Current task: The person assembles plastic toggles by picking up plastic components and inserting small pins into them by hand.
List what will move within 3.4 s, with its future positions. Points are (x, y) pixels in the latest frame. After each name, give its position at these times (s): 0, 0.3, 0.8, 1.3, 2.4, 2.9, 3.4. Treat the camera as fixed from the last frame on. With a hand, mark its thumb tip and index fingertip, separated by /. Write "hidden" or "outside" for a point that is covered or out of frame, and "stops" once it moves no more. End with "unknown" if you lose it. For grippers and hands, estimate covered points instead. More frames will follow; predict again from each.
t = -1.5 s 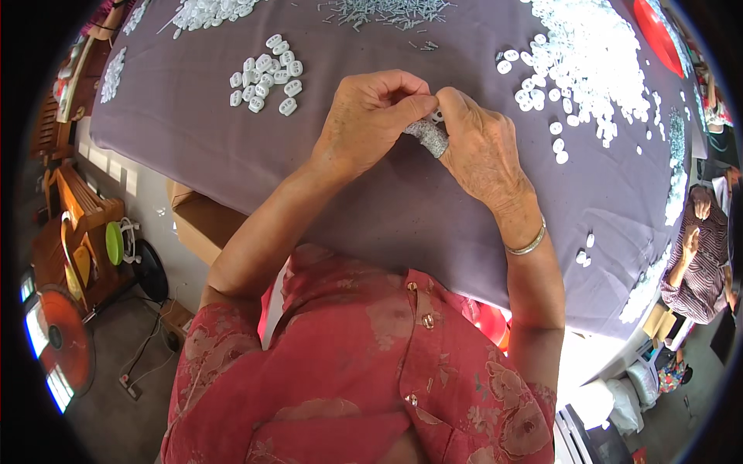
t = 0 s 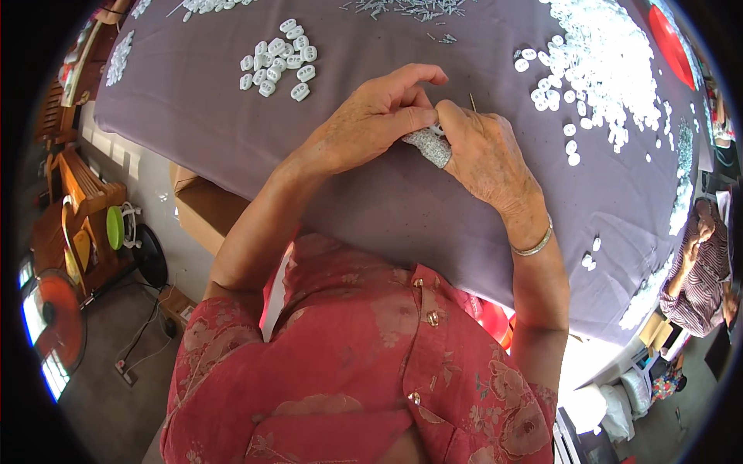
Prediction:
white plastic toggle: (437, 130) (432, 131) (440, 115) (434, 107) (449, 95) (449, 100) (447, 101)
left hand: (430, 115)/(444, 85) (429, 114)/(441, 86) (478, 130)/(485, 93) (471, 99)/(472, 96) (409, 79)/(433, 75) (431, 102)/(446, 94) (436, 106)/(443, 92)
right hand: (427, 136)/(450, 128) (423, 137)/(446, 129) (421, 138)/(438, 117) (429, 136)/(430, 117) (438, 105)/(452, 101) (457, 101)/(456, 116) (449, 110)/(454, 114)

